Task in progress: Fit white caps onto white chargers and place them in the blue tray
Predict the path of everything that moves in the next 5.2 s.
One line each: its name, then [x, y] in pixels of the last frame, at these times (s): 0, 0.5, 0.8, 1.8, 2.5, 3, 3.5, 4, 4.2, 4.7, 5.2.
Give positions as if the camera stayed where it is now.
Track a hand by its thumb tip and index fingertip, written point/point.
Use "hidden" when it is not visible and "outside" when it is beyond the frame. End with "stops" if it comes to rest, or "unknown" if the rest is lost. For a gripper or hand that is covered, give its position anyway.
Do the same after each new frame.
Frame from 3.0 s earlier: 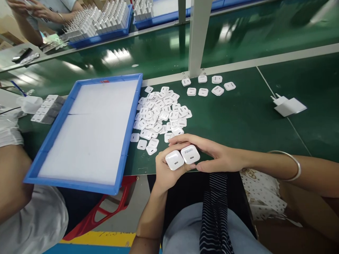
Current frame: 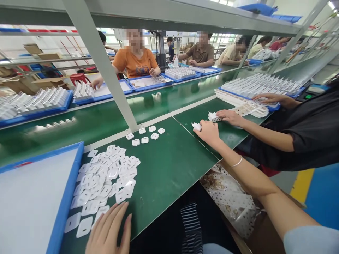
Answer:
pair of white chargers: [213, 116] [214, 118] [212, 116] [129, 197] [126, 213] [125, 219] [131, 221] [132, 221] [132, 221] [135, 222] [131, 222]
white square cap: hidden hidden hidden hidden hidden hidden [134, 168] [135, 168] [135, 168] [132, 194] [129, 186]
left hand: [132, 219]/[132, 204] [135, 213]/[136, 202] [136, 213]/[136, 202] [141, 203]/[124, 183] [139, 212]/[128, 191] [140, 213]/[131, 195] [143, 216]/[138, 197] [144, 215]/[139, 197] [144, 215]/[138, 198] [142, 214]/[140, 197] [138, 216]/[132, 201]
right hand: [196, 129]/[200, 125] [207, 114]/[216, 108] [209, 117]/[217, 111] [141, 205]/[129, 191] [139, 206]/[126, 201] [138, 170]/[132, 166] [135, 169]/[133, 166] [137, 173]/[134, 168] [138, 172]/[137, 166] [132, 204]/[128, 195] [131, 189]/[131, 182]

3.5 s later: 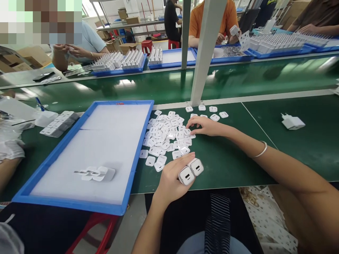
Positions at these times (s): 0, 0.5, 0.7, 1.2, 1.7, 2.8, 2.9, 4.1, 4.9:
pair of white chargers: [191, 171] [192, 172] [192, 172] [194, 174] [192, 172] [182, 166] stops
white square cap: [188, 133] [188, 133] [190, 133] [194, 152] [194, 145] [186, 159] stops
white square cap: hidden hidden hidden hidden [184, 147] [176, 144] stops
left hand: [195, 173]/[198, 158] [196, 173]/[199, 158] [195, 173]/[199, 158] [194, 172]/[201, 159] [190, 171]/[194, 157] [189, 165]/[183, 151] stops
right hand: [189, 134]/[186, 131] [189, 138]/[187, 133] [192, 138]/[190, 132] [196, 160]/[191, 151] [196, 148]/[195, 142] [190, 163]/[196, 158] [190, 162]/[196, 157] [190, 162]/[195, 159] [190, 163]/[196, 156]

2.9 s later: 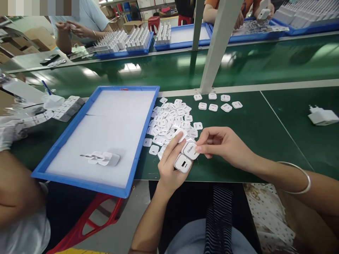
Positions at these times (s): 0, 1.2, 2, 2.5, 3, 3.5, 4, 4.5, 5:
pair of white chargers: [186, 157] [186, 158] [186, 157] [187, 158] [187, 158] [187, 157] [186, 155] [187, 162] [195, 166]
white square cap: [191, 150] [191, 151] [191, 150] [192, 151] [192, 151] [192, 149] [190, 149] [192, 155] [200, 159]
white square cap: [181, 134] [181, 134] [181, 133] [182, 134] [182, 134] [182, 134] [181, 134] [187, 137] [196, 140]
left hand: [193, 157]/[188, 142] [193, 156]/[188, 142] [192, 156]/[188, 142] [193, 156]/[189, 142] [193, 156]/[189, 142] [192, 156]/[189, 142] [192, 154]/[188, 141] [194, 159]/[191, 146] [197, 163]/[201, 149]
right hand: [195, 154]/[201, 149] [195, 154]/[200, 151] [195, 155]/[201, 148] [195, 155]/[201, 148] [194, 152]/[201, 147] [194, 151]/[201, 148] [190, 150]/[201, 148] [196, 141]/[193, 137] [195, 135]/[195, 138]

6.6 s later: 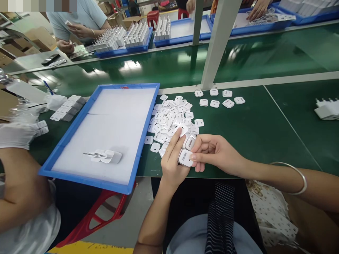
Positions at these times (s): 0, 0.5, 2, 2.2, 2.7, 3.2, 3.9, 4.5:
pair of white chargers: [188, 152] [188, 152] [186, 152] [175, 149] [120, 117] [129, 128] stops
pair of white chargers: [328, 109] [328, 109] [328, 109] [328, 109] [328, 109] [318, 104] [198, 155] [194, 153]
white square cap: [191, 143] [191, 144] [189, 145] [178, 141] hidden hidden hidden hidden
white square cap: [186, 158] [187, 157] [182, 157] [173, 155] hidden hidden hidden hidden
white square cap: hidden hidden hidden hidden hidden hidden [200, 134] [208, 134]
left hand: [197, 154]/[187, 137] [196, 153]/[189, 137] [193, 152]/[190, 138] [172, 149]/[179, 134] [143, 117]/[135, 128] [176, 138]/[176, 123] [198, 154]/[202, 141] [195, 152]/[197, 139]
right hand: [189, 161]/[196, 155] [188, 161]/[201, 149] [184, 161]/[198, 152] [190, 170]/[196, 154] [252, 126]/[251, 117] [299, 108]/[331, 94] [200, 124]/[202, 135] [210, 136]/[211, 133]

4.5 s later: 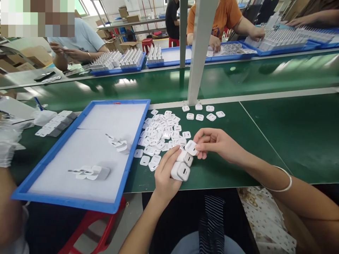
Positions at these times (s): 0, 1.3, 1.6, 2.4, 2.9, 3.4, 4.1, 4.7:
pair of white chargers: [182, 165] [182, 168] [180, 165] [177, 163] [175, 164] [174, 163] [177, 164] [179, 164]
white square cap: [192, 147] [188, 159] [185, 157] [183, 157] [180, 157] [180, 153] [185, 156] [185, 157]
white square cap: [186, 135] [186, 135] [186, 135] [190, 136] [196, 135] [181, 165] [178, 168] [181, 169]
right hand: [193, 149]/[195, 146] [188, 160]/[197, 155] [186, 161]/[194, 152] [193, 138]/[191, 134] [200, 135]/[200, 138] [185, 165]/[184, 159] [182, 170]/[185, 157] [182, 173]/[191, 157]

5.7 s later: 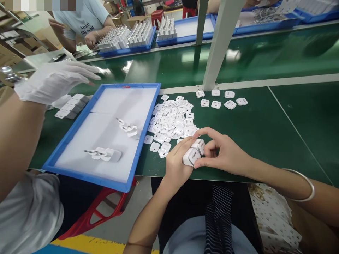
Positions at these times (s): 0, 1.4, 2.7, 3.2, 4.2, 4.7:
pair of white chargers: [193, 152] [125, 145] stops
white charger: hidden outside [184, 158] stops
white square cap: hidden hidden [196, 129] [202, 118] [192, 152] [192, 154]
right hand: [194, 166]/[193, 141] outside [194, 133]/[195, 127] [200, 122]/[204, 122] [195, 155]/[193, 148] [195, 157]/[195, 151]

